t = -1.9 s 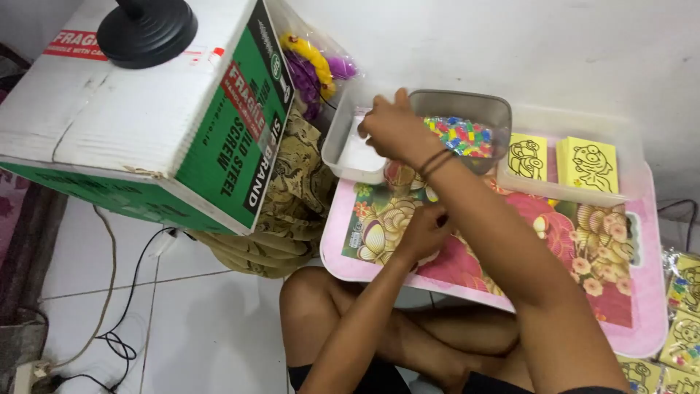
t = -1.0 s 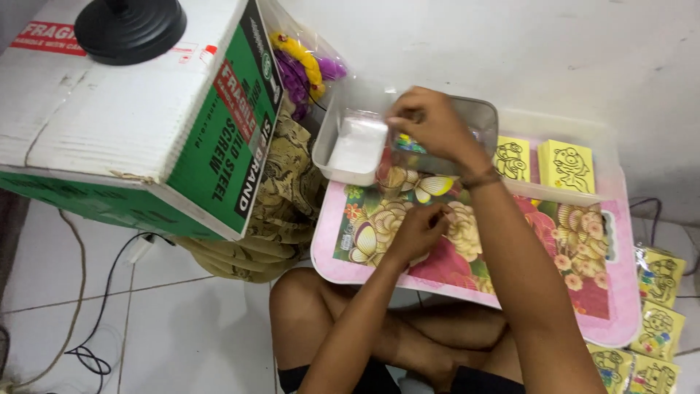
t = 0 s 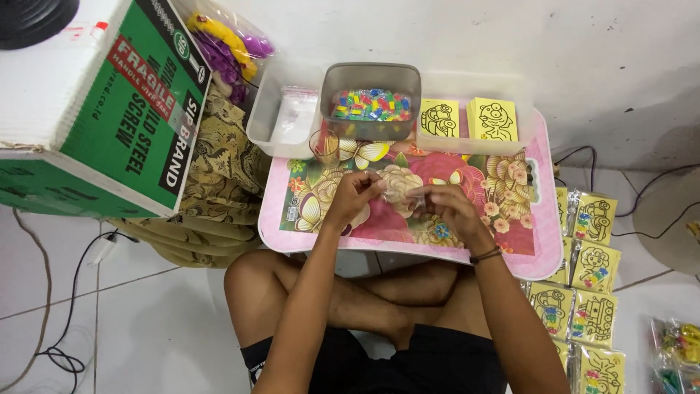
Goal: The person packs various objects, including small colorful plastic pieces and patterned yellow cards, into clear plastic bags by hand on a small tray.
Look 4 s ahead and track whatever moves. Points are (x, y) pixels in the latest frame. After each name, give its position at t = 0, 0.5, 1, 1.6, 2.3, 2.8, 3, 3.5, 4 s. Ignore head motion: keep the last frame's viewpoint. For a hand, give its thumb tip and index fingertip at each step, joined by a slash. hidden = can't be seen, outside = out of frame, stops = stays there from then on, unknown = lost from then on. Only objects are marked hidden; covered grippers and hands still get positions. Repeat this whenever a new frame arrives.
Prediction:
left hand: (386, 183)/(385, 189) (389, 184)/(393, 190) (387, 182)/(384, 183) (376, 178)/(387, 153) (385, 187)/(386, 190) (393, 194)/(390, 195) (394, 194)/(391, 195) (392, 195)/(389, 196) (387, 193)/(384, 195)
right hand: (434, 199)/(409, 190) (414, 181)/(418, 178) (419, 176)/(422, 176) (418, 181)/(418, 171) (434, 163)/(429, 158) (478, 136)/(503, 125) (478, 138)/(497, 130) (493, 128)/(492, 129) (519, 110)/(515, 104)

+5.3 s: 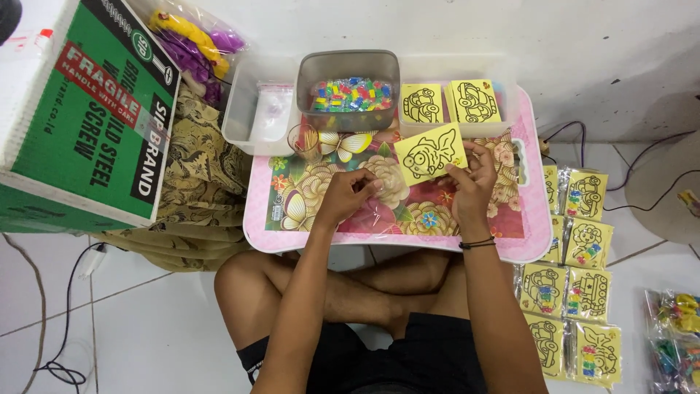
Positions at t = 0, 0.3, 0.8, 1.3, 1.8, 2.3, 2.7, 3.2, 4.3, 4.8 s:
clear plastic bag: (383, 197) (384, 198) (385, 197) (384, 198) (382, 200) (381, 205) (383, 204) (405, 169) (398, 169) (395, 176)
yellow card with fish drawing: (430, 154) (428, 157) (425, 161) (398, 182) (394, 188) (387, 197) (387, 197) (402, 166) (382, 169) (379, 175)
left hand: (378, 186)/(377, 189) (379, 187)/(380, 192) (375, 183)/(377, 194) (376, 184)/(376, 195) (378, 183)/(376, 196) (377, 183)/(378, 195) (378, 184)/(380, 194) (371, 176)/(374, 173) (374, 176)/(372, 182) (368, 176)/(372, 165)
right hand: (448, 163)/(464, 144) (454, 162)/(463, 145) (451, 162)/(459, 146) (430, 171)/(426, 163) (418, 179)/(418, 163) (410, 192)/(408, 176) (410, 195)/(409, 174) (433, 165)/(439, 154) (425, 171)/(424, 159) (422, 173)/(417, 173)

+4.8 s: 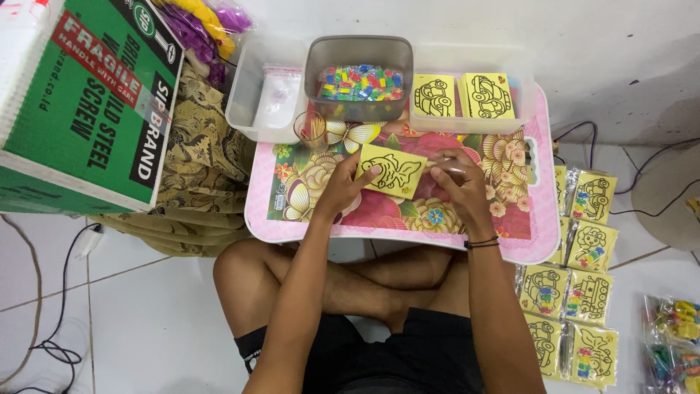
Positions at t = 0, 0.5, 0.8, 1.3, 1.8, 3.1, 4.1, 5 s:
left hand: (375, 170)/(379, 159) (369, 163)/(377, 154) (368, 161)/(373, 150) (363, 156)/(367, 144) (371, 158)/(378, 149) (371, 159)/(380, 155) (362, 157)/(369, 157) (364, 155)/(371, 141)
right hand: (431, 169)/(425, 170) (439, 162)/(435, 173) (449, 155)/(440, 159) (502, 134)/(489, 142) (344, 105)/(333, 101) (358, 108)/(352, 119) (446, 162)/(444, 159) (399, 174)/(397, 165)

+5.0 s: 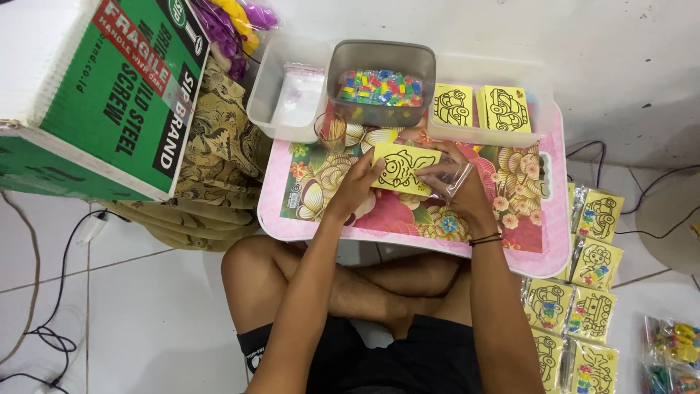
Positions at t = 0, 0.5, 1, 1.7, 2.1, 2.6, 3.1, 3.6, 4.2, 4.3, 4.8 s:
clear plastic bag: (417, 172) (414, 167) (413, 168) (411, 167) (412, 165) (414, 164) (412, 161) (406, 164) (399, 163) stops
left hand: (382, 161)/(388, 147) (391, 173)/(389, 149) stops
right hand: (418, 182)/(416, 173) (423, 179)/(428, 167) (433, 176)/(427, 172) (465, 165)/(425, 172) (453, 171)/(436, 166) (501, 155)/(478, 158) (494, 154)/(482, 156) (392, 92)/(387, 87) (348, 113)/(345, 91) (351, 117)/(341, 89) (364, 102)/(349, 77)

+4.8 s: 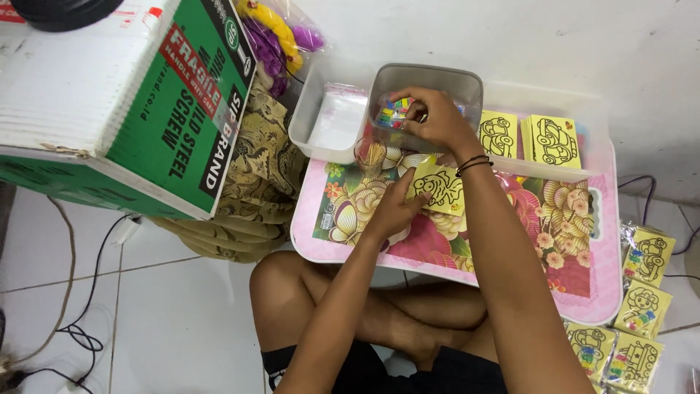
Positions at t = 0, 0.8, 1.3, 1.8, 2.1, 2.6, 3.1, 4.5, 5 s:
clear plastic bag: (440, 188) (447, 189) (447, 191) (446, 193) (447, 203) (450, 207) (450, 207) (445, 174) (446, 180)
yellow card with fish drawing: (439, 188) (436, 188) (432, 189) (434, 192) (437, 199) (439, 204) (442, 204) (441, 180) (443, 183)
small packet of colorful pieces: (396, 112) (519, 152) (499, 195) (450, 187) (434, 195) (434, 200) (431, 200) (426, 185) (432, 189)
left hand: (427, 197)/(430, 177) (419, 196)/(415, 170) (420, 195)/(418, 167) (421, 199)/(418, 171) (424, 204)/(424, 178) (431, 198)/(429, 186) (421, 198)/(425, 185) (420, 194)/(413, 181) (427, 201)/(422, 186)
right hand: (406, 126)/(393, 100) (530, 153)/(550, 130) (519, 198)/(524, 189) (473, 194)/(491, 179) (455, 202)/(466, 179) (456, 209)/(462, 204) (455, 221)/(459, 211) (502, 193)/(471, 186) (460, 204)/(458, 201)

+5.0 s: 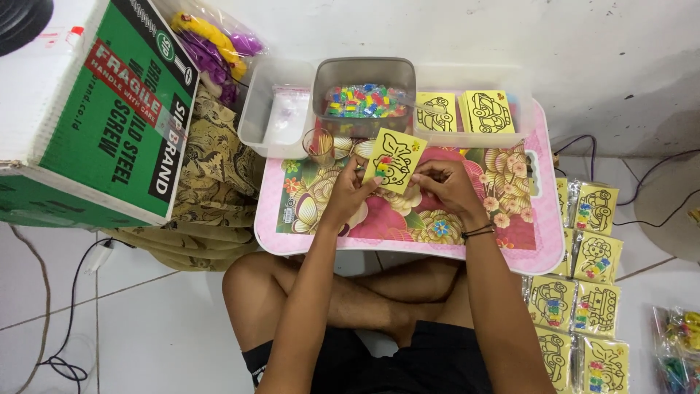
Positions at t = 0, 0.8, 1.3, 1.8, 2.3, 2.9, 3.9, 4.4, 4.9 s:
clear plastic bag: (396, 158) (392, 175) (389, 169) (391, 166) (396, 167) (396, 202) stops
yellow card with fish drawing: (394, 161) (394, 179) (391, 174) (394, 172) (397, 171) (396, 208) (394, 203) stops
small packet of colorful pieces: (385, 169) (392, 192) (390, 187) (392, 186) (395, 185) (391, 220) (390, 214) stops
left hand: (380, 179)/(375, 166) (390, 186)/(365, 203) (389, 180)/(368, 199) (390, 180)/(373, 200) (373, 168)/(379, 170) (381, 180)/(379, 187) (380, 177)/(377, 174) (374, 174)/(367, 149) (375, 173)/(366, 150)
right hand: (414, 179)/(412, 177) (413, 184)/(419, 183) (417, 180)/(417, 175) (414, 182)/(415, 174) (415, 181)/(418, 179) (417, 176)/(422, 161) (417, 167)/(420, 144) (422, 161)/(423, 152) (409, 178)/(409, 165)

